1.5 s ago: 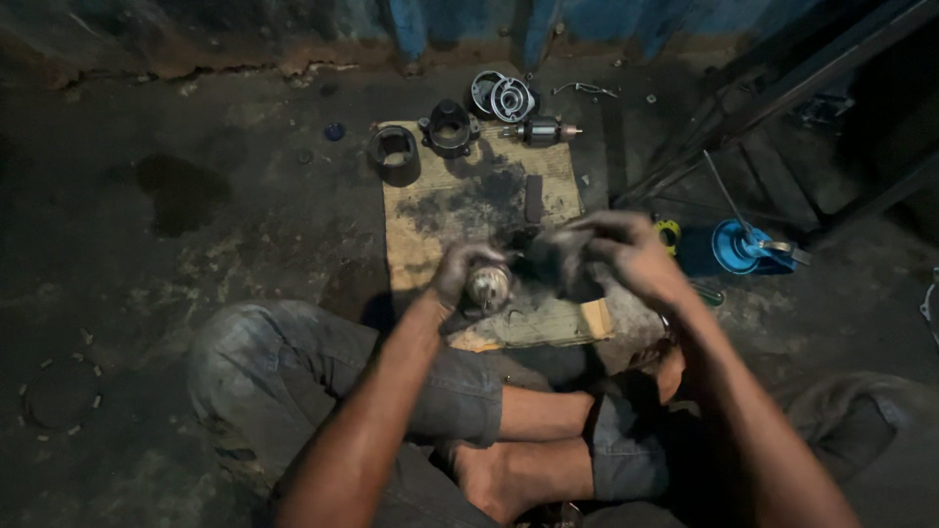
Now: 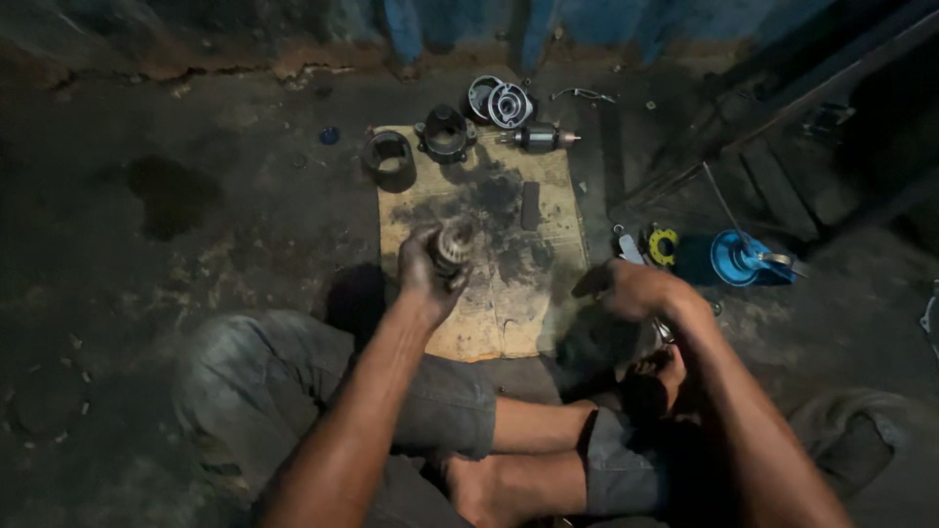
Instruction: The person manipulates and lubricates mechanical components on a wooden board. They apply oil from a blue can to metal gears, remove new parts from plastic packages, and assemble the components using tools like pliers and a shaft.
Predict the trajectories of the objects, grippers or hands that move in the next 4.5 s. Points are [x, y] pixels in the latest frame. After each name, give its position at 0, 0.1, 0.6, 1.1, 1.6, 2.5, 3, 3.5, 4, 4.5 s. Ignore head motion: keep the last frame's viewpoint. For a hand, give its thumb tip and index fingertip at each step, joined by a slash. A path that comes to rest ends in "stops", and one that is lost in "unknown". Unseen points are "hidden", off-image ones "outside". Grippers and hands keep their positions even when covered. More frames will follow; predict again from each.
metal starter drive gear with shaft: [452, 246] [457, 250] [578, 225] [612, 243] [602, 241] stops
motor armature with copper end: [538, 139] [538, 139] [538, 139] [538, 139] [527, 134] [609, 182] stops
dark cylindrical motor casing: [390, 160] [390, 160] [390, 160] [390, 160] [390, 160] [390, 160] [369, 150] [373, 149] [396, 169] [417, 188]
flanged starter nose housing: [445, 133] [445, 133] [445, 133] [445, 133] [445, 133] [445, 133] [445, 133] [445, 133] [435, 146] [414, 132]
round silver brush holder plate: [508, 106] [508, 106] [508, 106] [508, 106] [508, 106] [508, 106] [467, 95] [534, 115] [592, 132] [641, 146]
round metal end cap: [484, 97] [484, 97] [484, 97] [484, 97] [484, 97] [484, 97] [489, 89] [493, 82] [556, 115] [610, 142]
dark greasy rag: [609, 330] [602, 348] stops
left hand: [434, 227]/[461, 230] [444, 224]/[472, 224] [502, 230]/[476, 235] [465, 222]/[469, 221] [460, 221]/[459, 221] [459, 217]/[454, 212] [439, 169]/[398, 103] [417, 154]/[408, 127] [423, 144]/[403, 135] [402, 134]/[371, 121]
right hand: [581, 285]/[587, 272] [563, 282]/[569, 243] [573, 234]/[602, 254] [584, 242]/[622, 224] [531, 158]/[545, 137] [602, 165]/[602, 139] [484, 128]/[460, 66] [497, 114]/[487, 84] [565, 137]/[574, 131] [507, 193]/[519, 180]

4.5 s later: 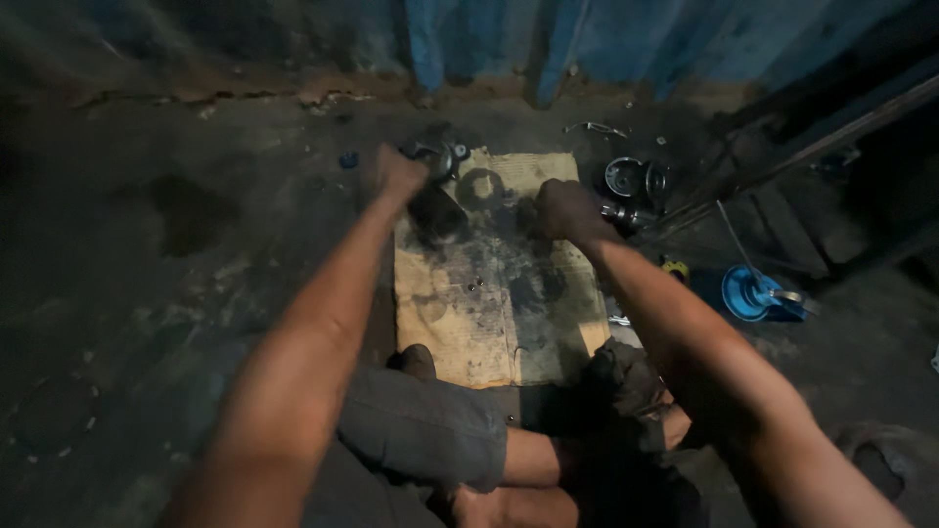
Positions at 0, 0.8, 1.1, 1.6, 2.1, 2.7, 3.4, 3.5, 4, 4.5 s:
dark cylindrical motor casing: [437, 214] [438, 233] [447, 233] [681, 266] [716, 317] [727, 338] stops
flanged starter nose housing: [436, 158] [415, 180] [403, 177] [588, 228] [678, 279] [691, 293] stops
stained yellow cardboard sheet: [497, 267] [497, 267] [497, 267] [497, 267] [497, 267] [497, 267] [499, 263] [499, 264] [499, 264] [425, 206]
dark greasy rag: [619, 378] [619, 378] [619, 378] [619, 378] [619, 378] [617, 373] [614, 364] [601, 369] [591, 370] [615, 338]
left hand: [426, 161]/[396, 146] [408, 206]/[398, 206] [387, 194]/[372, 197] [567, 221]/[553, 217] [676, 252]/[649, 229] [493, 229]/[466, 221] [407, 237]/[390, 237] [407, 241]/[391, 238] [400, 237]/[385, 233] [337, 133]/[302, 130]
right hand: [528, 225]/[541, 211] [439, 278]/[465, 227] [438, 256]/[457, 243] [680, 277]/[695, 264] [720, 308]/[719, 302] [619, 381]/[617, 359] [613, 387]/[616, 355] [608, 392]/[612, 363] [595, 395]/[602, 367] [621, 364]/[630, 342]

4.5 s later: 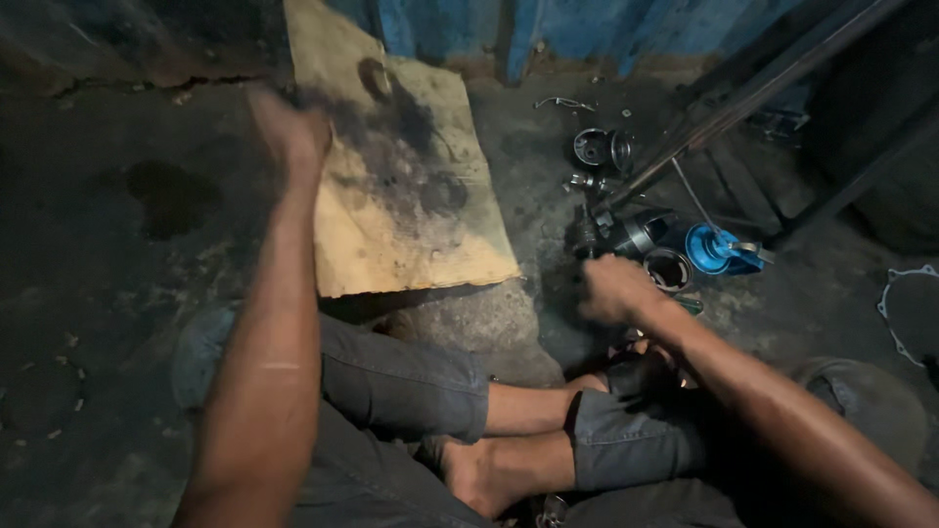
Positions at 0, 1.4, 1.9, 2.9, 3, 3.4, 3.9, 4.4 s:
stained yellow cardboard sheet: [399, 169] [453, 208] [461, 202] stops
dark greasy rag: [584, 290] [580, 297] [508, 212] [591, 162] [572, 163] [527, 147] [513, 137] [497, 162]
left hand: [313, 100]/[279, 98] [377, 217]/[347, 207] [491, 174]/[520, 176] [558, 135]/[548, 133] [572, 164]/[561, 135] [521, 156]/[520, 135] [511, 133]/[507, 116] [502, 160]/[499, 142]
right hand: [586, 308]/[595, 289] [588, 311]/[590, 291] [515, 230]/[507, 198] [585, 146]/[578, 140] [574, 150]/[561, 153] [530, 124]/[530, 120] [522, 121]/[526, 123] [771, 432]/[773, 386]

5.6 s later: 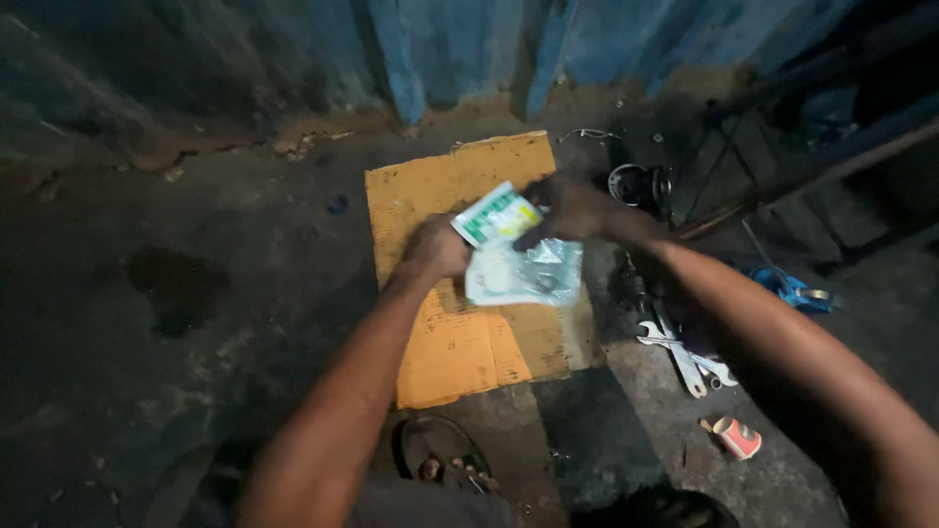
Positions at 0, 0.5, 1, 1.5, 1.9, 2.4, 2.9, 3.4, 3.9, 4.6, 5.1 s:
stained yellow cardboard sheet: [480, 268] [480, 268] [480, 268] [480, 268] [480, 268] [492, 288] [505, 298] [531, 333] [543, 360] [545, 339] [535, 329]
clear plastic packet of metal rings: [524, 273] [500, 249] stops
green parts packet with yellow label: [496, 217] [557, 275] stops
left hand: [483, 240]/[474, 225] [401, 217]/[386, 209] [377, 271]/[390, 227] [454, 292]/[459, 247] [441, 264]/[404, 248] [411, 298]/[402, 303] [422, 312]/[415, 314] [432, 342]/[427, 344] [482, 385]/[460, 376] outside/[321, 440] [404, 481]/[385, 422]
right hand: [525, 250]/[523, 211] [564, 278]/[556, 252] [679, 315]/[652, 274] [636, 292]/[630, 289] [592, 339]/[585, 300] [588, 324]/[590, 306] [611, 350]/[611, 336] [624, 392]/[628, 384] [629, 400]/[624, 388] [614, 437]/[613, 413] [617, 428]/[619, 414]

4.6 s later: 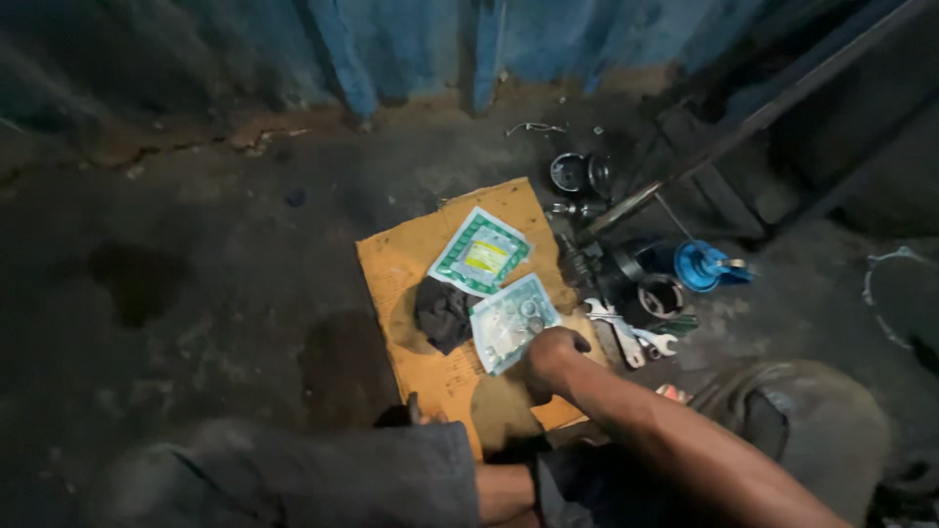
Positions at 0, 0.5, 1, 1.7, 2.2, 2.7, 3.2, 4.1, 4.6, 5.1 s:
metal starter drive gear with shaft: [575, 264] [575, 264] [575, 264] [560, 287] [548, 305] [523, 292] [516, 297] [504, 305] stops
flanged starter nose housing: [624, 267] [624, 267] [624, 267] [624, 267] [624, 267] [624, 267] [624, 267] [626, 256] [541, 232] [504, 204]
dark greasy rag: [443, 312] [443, 312] [443, 312] [435, 322] [408, 347] stops
clear plastic packet of metal rings: [514, 323] [514, 323] [514, 323] [514, 323] [490, 312] [461, 277] [479, 281] [453, 292] [450, 351] [417, 277]
green parts packet with yellow label: [481, 254] [481, 254] [481, 254] [481, 254] [481, 254] [481, 254] [481, 254] [481, 254] [471, 271] [452, 316]
left hand: [280, 505]/[268, 420] [345, 441]/[327, 392] [506, 446]/[510, 428] [407, 317]/[405, 278] [464, 304]/[452, 299] [425, 255]/[419, 251] [470, 274]/[468, 265] [459, 279]/[460, 273] [463, 343]/[467, 320] [417, 261]/[421, 250]
right hand: [548, 398]/[549, 378] [551, 389]/[554, 378] [573, 307]/[568, 296] [582, 278]/[583, 274] [558, 330]/[556, 295] [505, 332]/[513, 267] [506, 296]/[508, 292] [635, 282]/[653, 278] [556, 270]/[556, 209] [534, 199]/[533, 162]

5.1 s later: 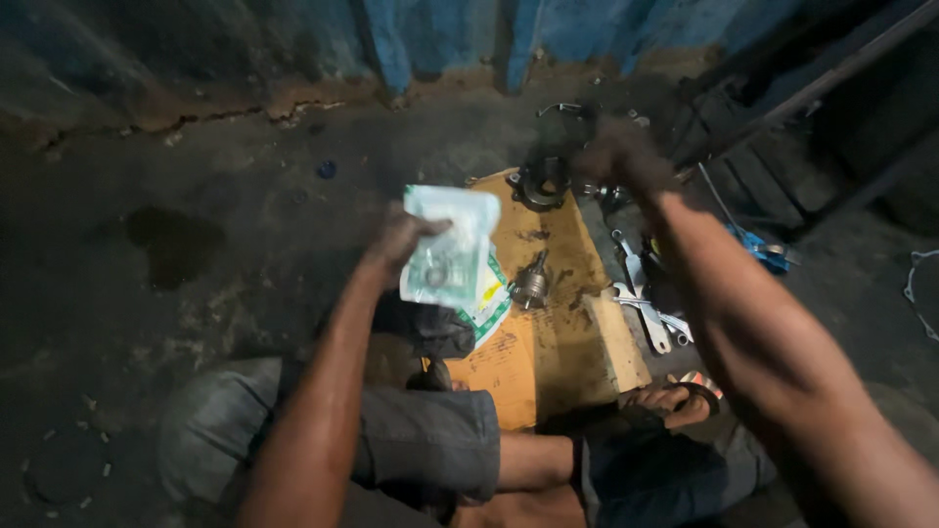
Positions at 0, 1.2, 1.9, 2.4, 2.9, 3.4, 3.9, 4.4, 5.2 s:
dark cylindrical motor casing: [702, 282] [702, 282] [702, 282] [690, 276] [678, 269] [570, 225] stops
round metal end cap: [611, 151] [611, 151] [414, 211] hidden hidden hidden hidden hidden hidden
clear plastic packet of metal rings: [448, 246] [370, 189] [329, 183] [400, 185] [424, 202] [433, 209] [451, 217] [465, 226] [438, 205]
left hand: [448, 229]/[452, 219] [346, 175]/[357, 163] [307, 172]/[297, 163] [382, 173]/[379, 162] [416, 186]/[413, 173] [427, 193]/[427, 182] [447, 201]/[455, 197] [465, 209]/[469, 205] [423, 189]/[424, 182]
right hand: [573, 175]/[576, 135] [566, 110]/[577, 108] [433, 227]/[422, 196] [588, 269]/[590, 244] [660, 282]/[661, 252] [577, 242]/[551, 204] [662, 265]/[656, 251] [657, 268]/[660, 261] [498, 339]/[479, 266]

